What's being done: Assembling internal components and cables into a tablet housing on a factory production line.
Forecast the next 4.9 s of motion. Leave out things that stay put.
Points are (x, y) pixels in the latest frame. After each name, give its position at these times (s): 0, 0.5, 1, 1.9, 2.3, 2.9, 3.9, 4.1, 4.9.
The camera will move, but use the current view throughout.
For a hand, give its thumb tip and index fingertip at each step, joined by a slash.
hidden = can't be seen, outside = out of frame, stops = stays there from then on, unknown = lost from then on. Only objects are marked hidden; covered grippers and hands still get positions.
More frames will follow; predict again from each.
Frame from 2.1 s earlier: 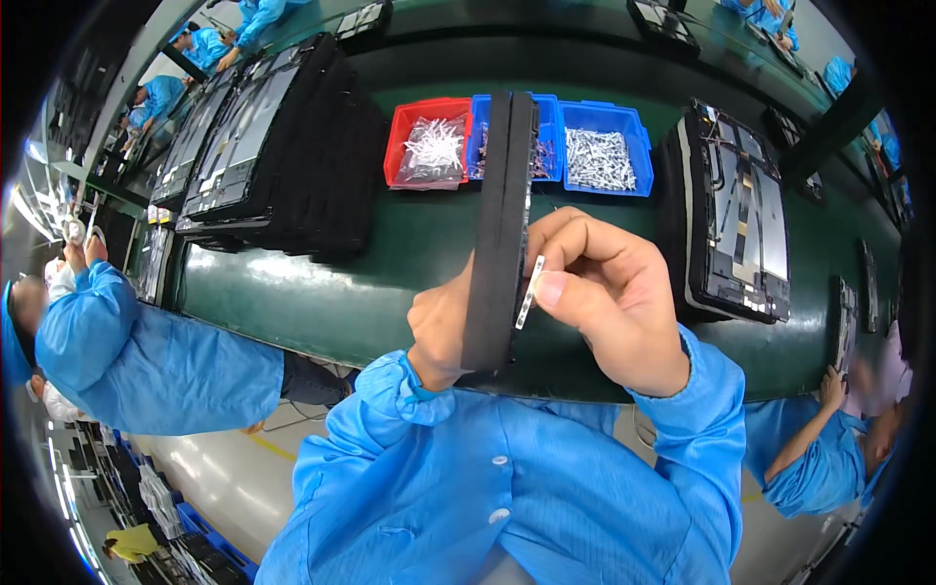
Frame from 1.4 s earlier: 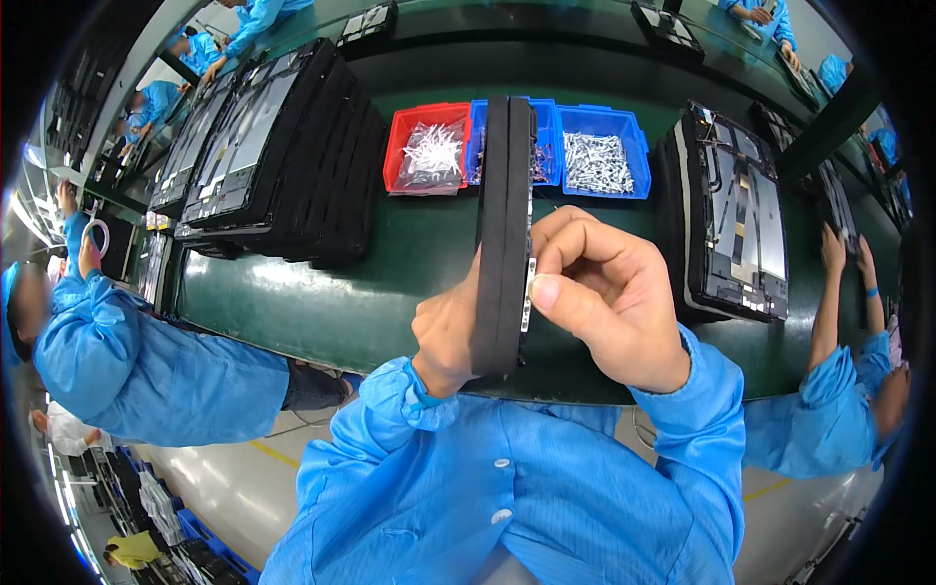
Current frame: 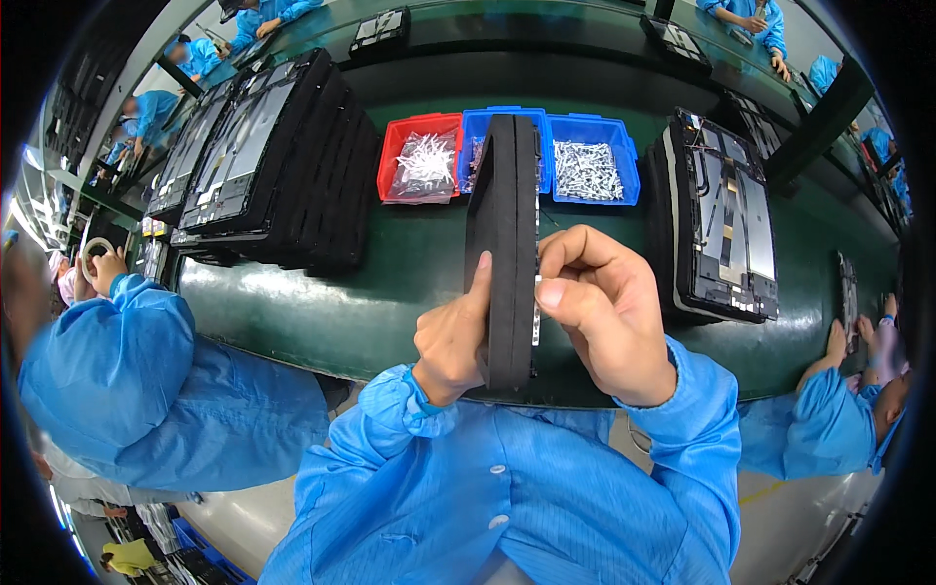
tablet housing on black foam pad: (509, 252) (522, 253) (525, 237) (738, 210) stops
tablet housing with flex cables: hidden hidden hidden hidden hidden hidden (728, 26) (780, 138) (511, 343)
small white strip: (537, 310) (558, 315) (560, 281) hidden hidden hidden hidden hidden hidden
left hand: (505, 308)/(492, 277) (518, 316)/(498, 259) (511, 319)/(488, 251) (719, 280)/(683, 215) (604, 259)/(605, 232) (501, 196)/(505, 177) (496, 130)/(491, 124) (441, 133)/(444, 127) (459, 359)/(466, 352)
right hand: (541, 290)/(546, 276) (555, 323)/(554, 253) (596, 353)/(576, 270) (786, 265)/(784, 239) (778, 132)/(771, 147) (735, 126)/(721, 141) (802, 45)/(789, 64) (857, 143)/(833, 118) (590, 454)/(587, 444)

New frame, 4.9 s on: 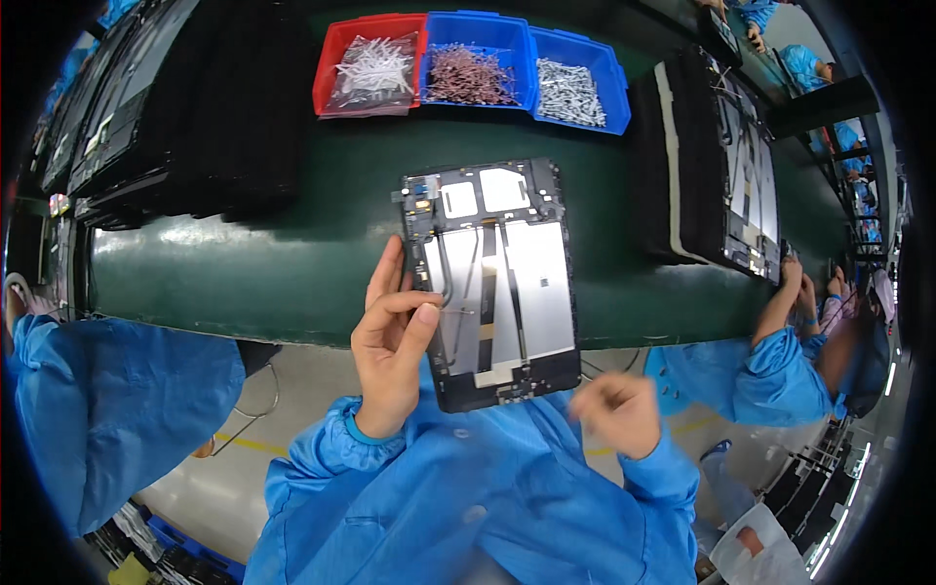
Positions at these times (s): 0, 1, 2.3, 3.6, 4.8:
tablet housing with flex cables: (490, 285) (512, 269) stops
left hand: (431, 309)/(438, 300) (471, 262)/(475, 242) (433, 217)/(433, 202) (441, 220)/(435, 215) (447, 189)/(435, 191)
right hand: (575, 402)/(567, 390) (590, 263)/(613, 211) (480, 222)/(481, 214) (484, 221)/(492, 216) (560, 102)/(558, 91)

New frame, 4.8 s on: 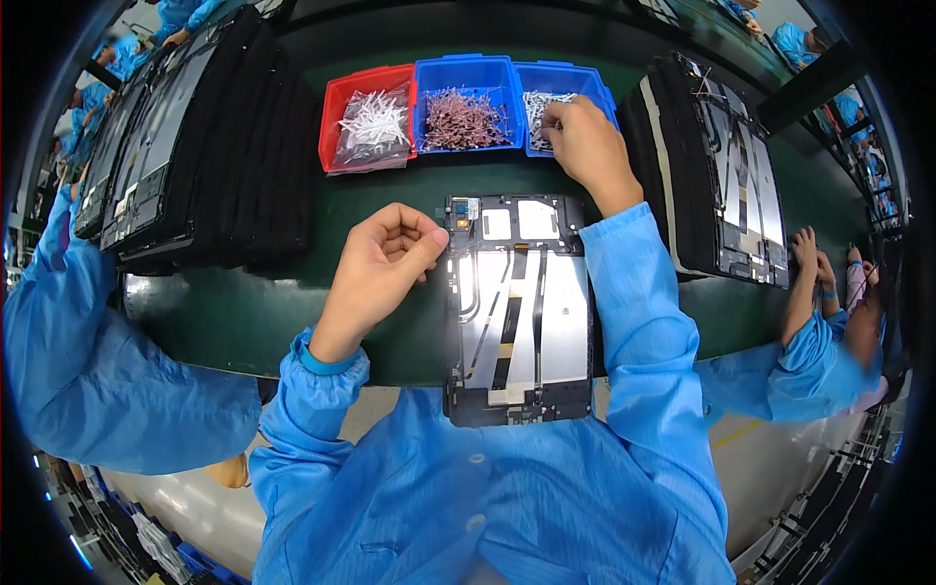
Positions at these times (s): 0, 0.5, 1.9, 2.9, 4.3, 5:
tablet housing with flex cables: (516, 307) (516, 307) (516, 307) (484, 302) (542, 166) (550, 167)
small white strip: hidden hidden (488, 211) (568, 209) (618, 261) (624, 265)
left hand: (446, 234)/(436, 236) (491, 187)/(487, 186) (475, 192)/(479, 202) (424, 281)/(421, 290) (510, 231)/(509, 149) (515, 235)/(513, 152)
right hand: (554, 132)/(551, 122) (567, 122)/(571, 120) (517, 223)/(512, 210) (583, 214)/(575, 206) (618, 264)/(632, 247) (635, 241)/(639, 220)

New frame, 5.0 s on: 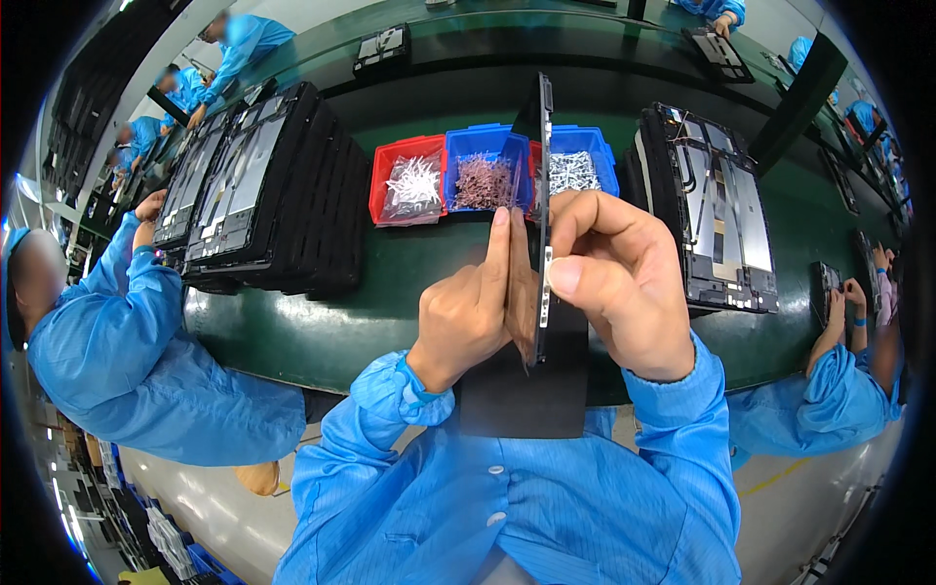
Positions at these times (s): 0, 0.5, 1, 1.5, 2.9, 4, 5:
tablet housing with flex cables: (538, 222) (541, 227) (555, 234) (542, 329) (741, 201) (701, 208) (701, 208)
black foam pad: (524, 377) (524, 377) (524, 377) (462, 401) hidden hidden hidden
small white strip: (546, 287) (550, 293) (566, 294) hidden hidden hidden hidden
left hand: (515, 277)/(503, 213) (517, 283)/(508, 221) (522, 288)/(509, 216) (500, 321)/(487, 296) (482, 196)/(479, 191) (463, 313)/(463, 302) (467, 304)/(463, 307)
right hand: (551, 269)/(558, 256) (557, 264)/(560, 250) (562, 338)/(579, 242) (605, 355)/(618, 312) (794, 225)/(783, 211) (492, 320)/(486, 307) (491, 310)/(487, 303)

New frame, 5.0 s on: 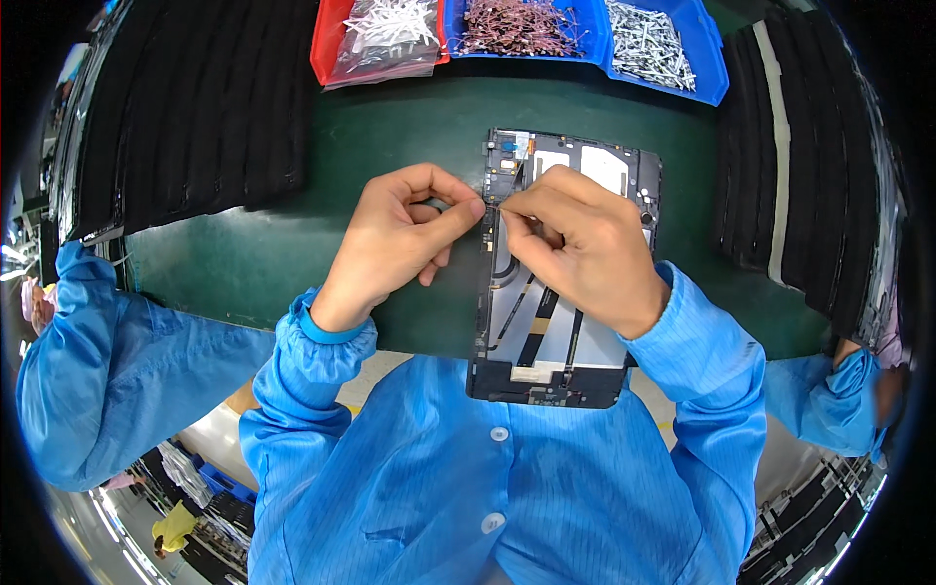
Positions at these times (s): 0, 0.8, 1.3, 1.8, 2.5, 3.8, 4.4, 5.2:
small white strip: hidden hidden hidden hidden hidden hidden (543, 164) (560, 183)
left hand: (479, 208)/(470, 210) (476, 203)/(464, 207) (477, 200)/(465, 201) (467, 203)/(463, 203) (472, 205)/(466, 202) (521, 159)/(514, 149) (527, 144)/(524, 149) (490, 98)/(496, 119)
right hand: (519, 222)/(515, 211) (518, 216)/(517, 207) (515, 221)/(517, 210) (512, 222)/(514, 211) (522, 217)/(531, 215) (625, 40)/(623, 29) (567, 180)/(556, 159) (570, 194)/(578, 179)

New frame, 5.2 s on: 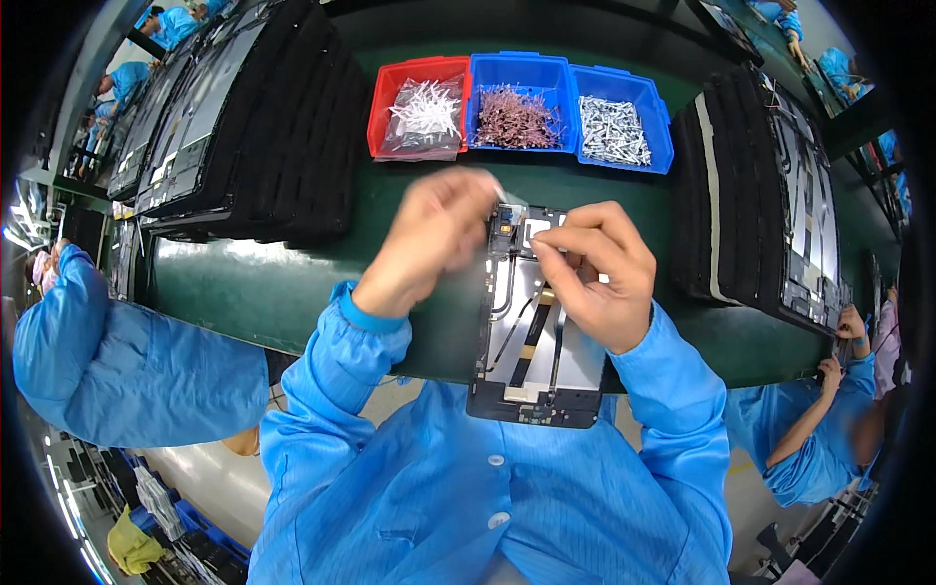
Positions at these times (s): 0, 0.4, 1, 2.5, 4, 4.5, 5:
tablet housing on black foam pad: (541, 314) (541, 314) (469, 222) (511, 207) (810, 210) (807, 206) (811, 201)
small white strip: (538, 238) (584, 270) (629, 280) (558, 304) hidden hidden hidden
left hand: (494, 180)/(497, 196) (473, 278)/(457, 247) (484, 314)/(473, 279) (512, 273)/(482, 215) (845, 137)/(807, 130) (822, 239)/(768, 145) (779, 227)/(701, 191)
right hand: (546, 246)/(551, 235) (594, 267)/(592, 259) (643, 280)/(644, 269) (568, 298)/(572, 294) (877, 266)/(864, 211) (846, 238)/(836, 209) (855, 282)/(822, 249)

